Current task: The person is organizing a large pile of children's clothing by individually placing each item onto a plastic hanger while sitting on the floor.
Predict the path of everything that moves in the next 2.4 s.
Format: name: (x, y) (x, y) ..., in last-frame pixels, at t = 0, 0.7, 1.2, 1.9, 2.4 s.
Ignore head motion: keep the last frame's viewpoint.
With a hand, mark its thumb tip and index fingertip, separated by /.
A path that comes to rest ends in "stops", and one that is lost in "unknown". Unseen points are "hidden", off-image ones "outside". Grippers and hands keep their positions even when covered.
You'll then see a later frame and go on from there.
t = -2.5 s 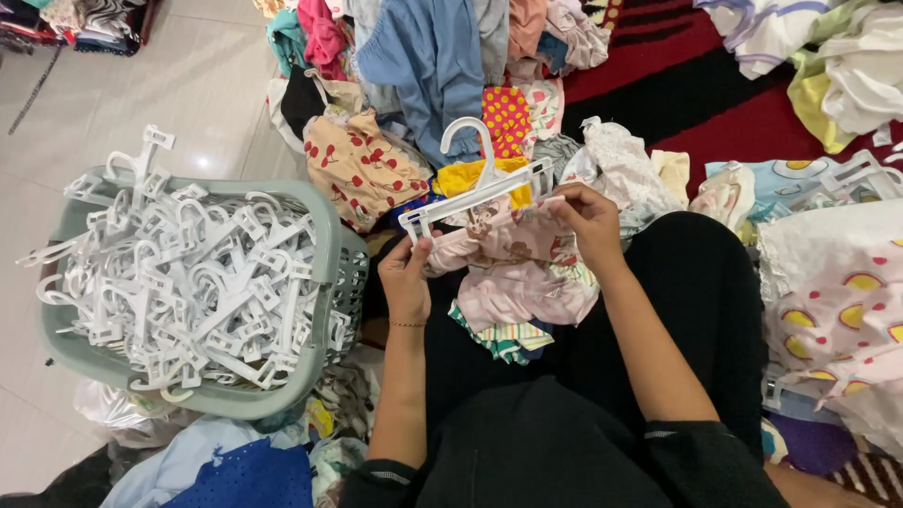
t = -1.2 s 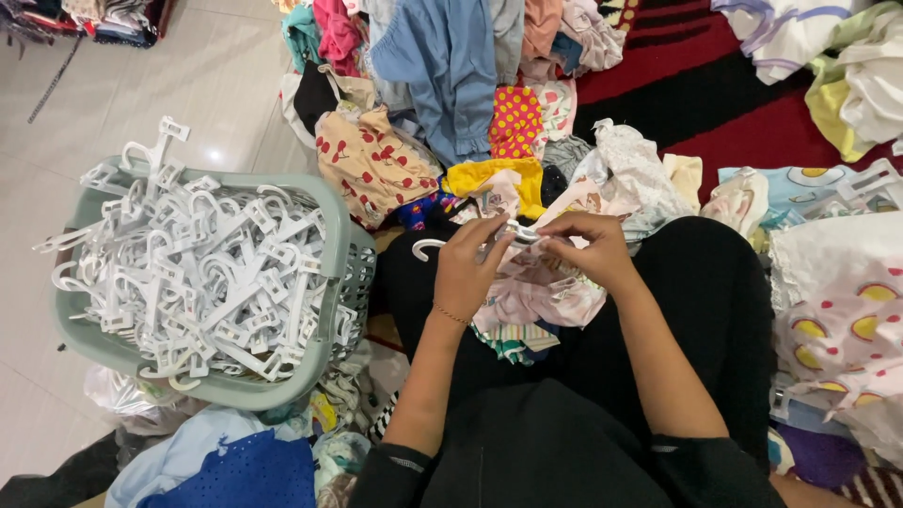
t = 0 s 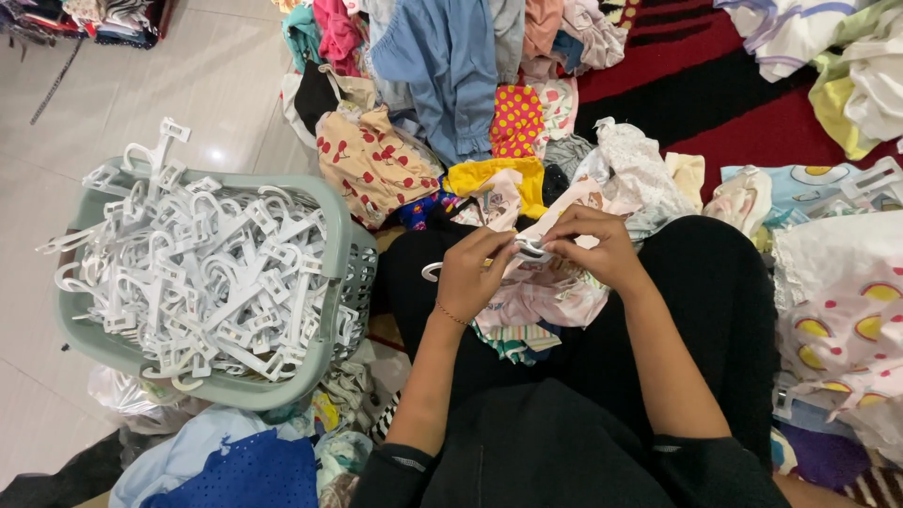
pink princess-print pants: (543, 223) (535, 239) (556, 205) (623, 168) (716, 128)
white plastic clip hanger: (501, 251) (527, 191) (578, 127) (759, 27) (862, 9)
left hand: (517, 246)/(519, 237) (497, 271)/(482, 261) (486, 286)/(477, 273) (474, 301)/(466, 300) (405, 257)/(410, 242)
right hand: (545, 247)/(547, 239) (597, 203)/(599, 193) (665, 159)/(664, 154) (826, 135)/(801, 116) (879, 115)/(889, 90)

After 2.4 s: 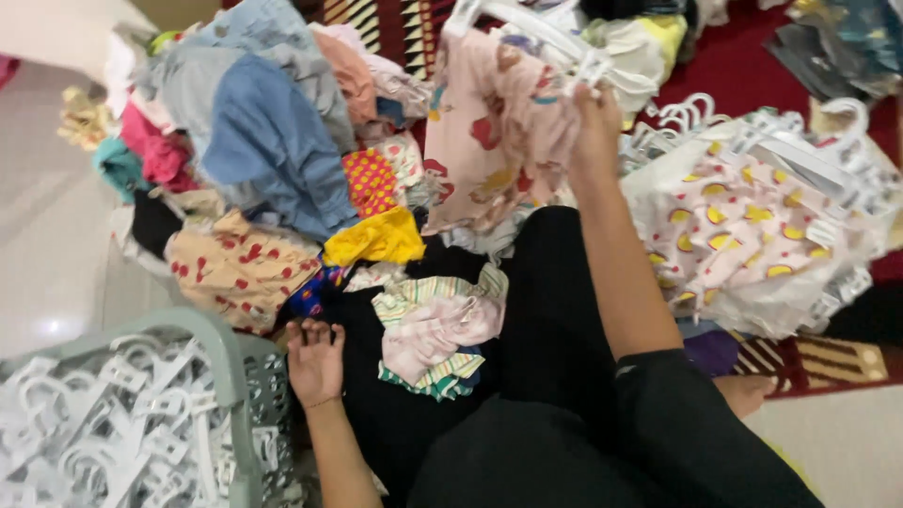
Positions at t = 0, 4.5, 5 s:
pink princess-print pants: (494, 134) (695, 234) (703, 231)
white plastic clip hanger: (536, 28) (670, 303) (797, 134)
right hand: (583, 92)/(581, 74) (700, 320)/(745, 307) (799, 160)/(858, 107)

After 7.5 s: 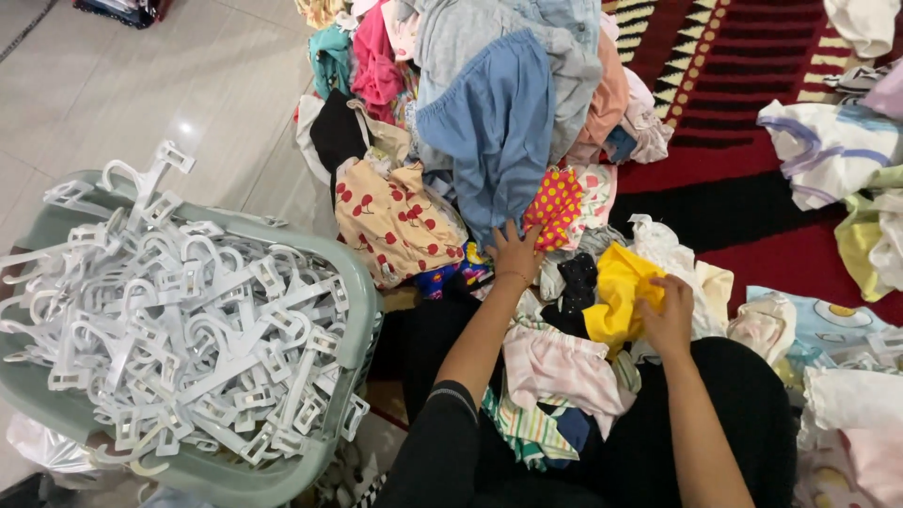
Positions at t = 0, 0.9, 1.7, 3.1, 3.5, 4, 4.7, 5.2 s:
blue shorts: (494, 127) (587, 390) (547, 470) (795, 331) (709, 379) (720, 465) (644, 467) (645, 465)
red garment with yellow polka dots: (555, 206) (648, 487) outside stops
left hand: (541, 253)/(539, 225) outside/(630, 463) (506, 403)/(506, 368) (583, 263)/(574, 241) (560, 282)/(540, 303) (571, 338)/(549, 342) (544, 445)/(548, 425) (608, 475)/(603, 470)
right hand: (640, 302)/(652, 282) (580, 332)/(585, 323) (534, 502)/(523, 486) outside outside outside (696, 466)/(698, 457) (703, 477)/(704, 471)

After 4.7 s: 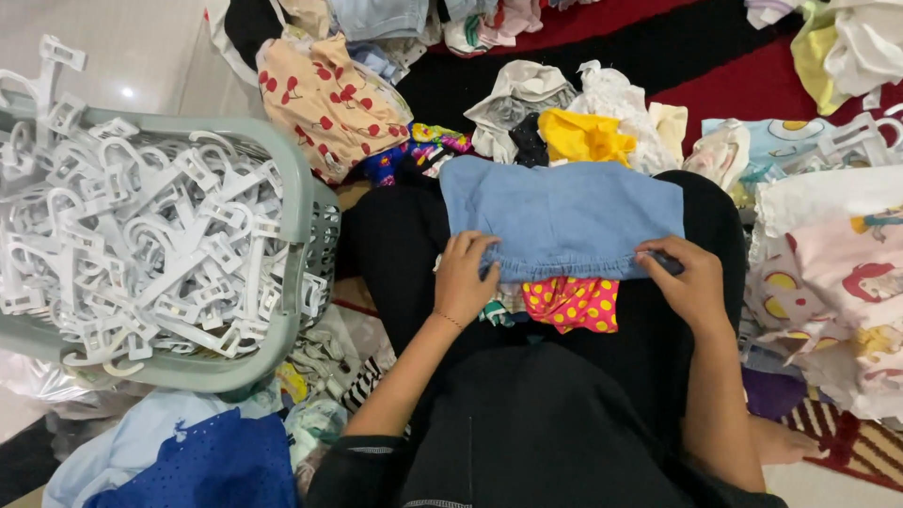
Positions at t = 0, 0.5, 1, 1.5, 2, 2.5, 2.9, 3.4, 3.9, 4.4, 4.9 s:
blue shorts: (564, 219) (560, 217) (562, 218) (555, 216) (555, 217) (554, 214) (552, 216) (590, 215) (549, 214) (557, 207) (558, 213)
white plastic clip hanger: (162, 275) (162, 275) (162, 275) (162, 275) (162, 275) (162, 275) (162, 275) (162, 275) (189, 267) (197, 285) (482, 181)
left hand: (498, 265)/(500, 248) (558, 280)/(552, 275) (558, 280)/(560, 265) (557, 270)/(562, 273) (522, 270)/(525, 263) (513, 262)/(512, 255) (503, 259)/(499, 250) (514, 263)/(507, 259) (461, 246)/(456, 235) (468, 245)/(462, 234) (494, 250)/(497, 243)
right hand: (639, 259)/(640, 251) (645, 267)/(645, 261) (653, 273)/(653, 267) (614, 268)/(607, 252) (615, 274)/(615, 265) (648, 260)/(649, 261) (632, 253)/(632, 247) (472, 256)/(457, 230) (236, 248)/(236, 228) (249, 250)/(243, 246) (564, 160)/(544, 157)

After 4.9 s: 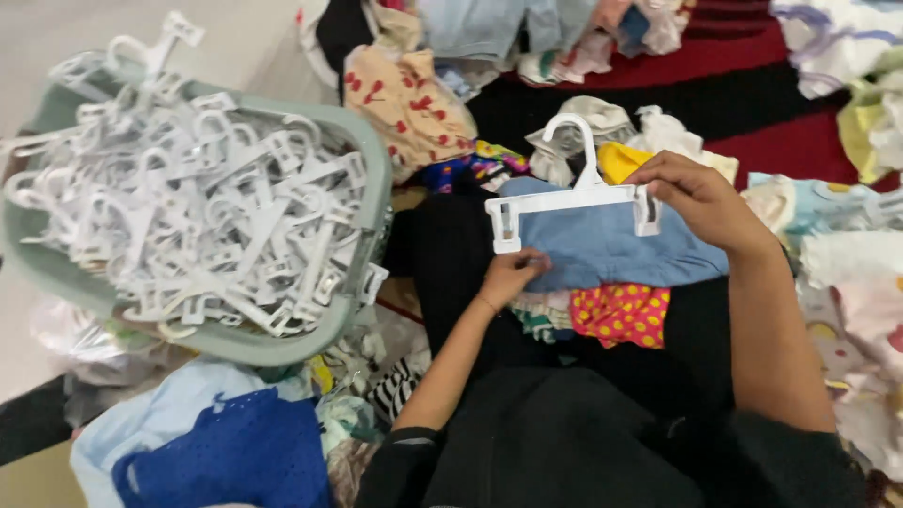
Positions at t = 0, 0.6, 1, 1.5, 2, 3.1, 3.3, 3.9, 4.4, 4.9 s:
white plastic clip hanger: (571, 199) (614, 242) (610, 246) (613, 247) (656, 272) (637, 257) (616, 256) stops
left hand: (543, 269)/(545, 262) (531, 279)/(536, 265) (549, 277)/(541, 270) (552, 292)/(541, 277) (552, 288)/(553, 274) (547, 284)/(548, 275) (541, 283)/(541, 273) (542, 290)/(537, 280) (532, 288)/(534, 278) (532, 288)/(532, 279)
right hand: (649, 192)/(628, 185) (672, 239)/(659, 235) (667, 247)/(654, 242) (565, 252)/(564, 245) (594, 292)/(595, 286) (585, 257)/(581, 243) (570, 260)/(567, 250) (575, 259)/(574, 255) (563, 260)/(559, 258) (560, 259)/(555, 257)

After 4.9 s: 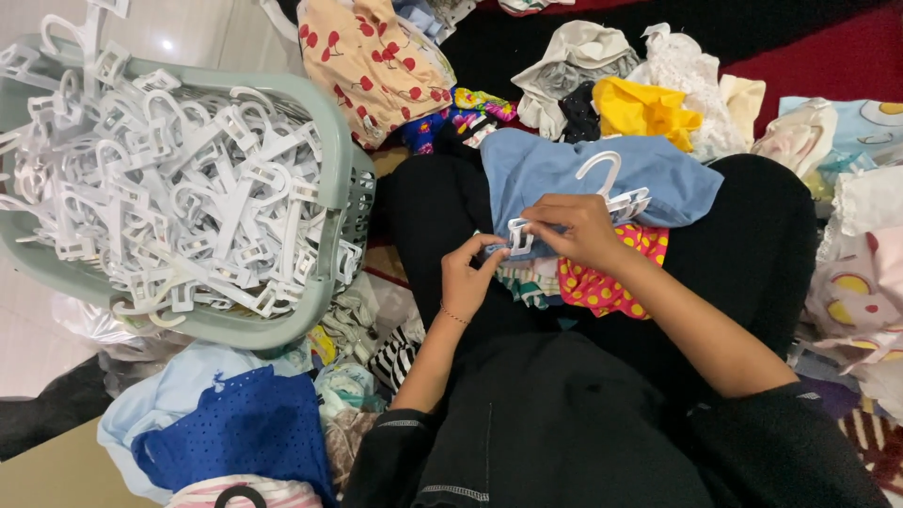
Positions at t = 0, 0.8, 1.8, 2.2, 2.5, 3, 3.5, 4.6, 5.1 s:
blue shorts: (593, 181) (579, 193) (595, 202) (591, 198) (595, 191) (589, 194) (588, 197) (595, 198) (592, 204)
white plastic clip hanger: (581, 216) (569, 195) (565, 190) (572, 195) (576, 208) (591, 231) (577, 215) (593, 228) (577, 219)
left hand: (507, 253)/(505, 244) (517, 244)/(507, 239) (516, 244)/(504, 230) (521, 245)/(509, 228) (519, 248)/(507, 229) (525, 258)/(518, 241) (530, 262)/(519, 244) (520, 244)/(522, 241) (507, 240)/(508, 234)
right hand: (527, 222)/(522, 220) (661, 152)/(640, 141) (666, 232)/(669, 224) (655, 235)/(644, 221) (565, 257)/(573, 229) (541, 258)/(545, 240) (544, 259)/(548, 253) (545, 267)/(546, 261) (546, 267)/(538, 255)

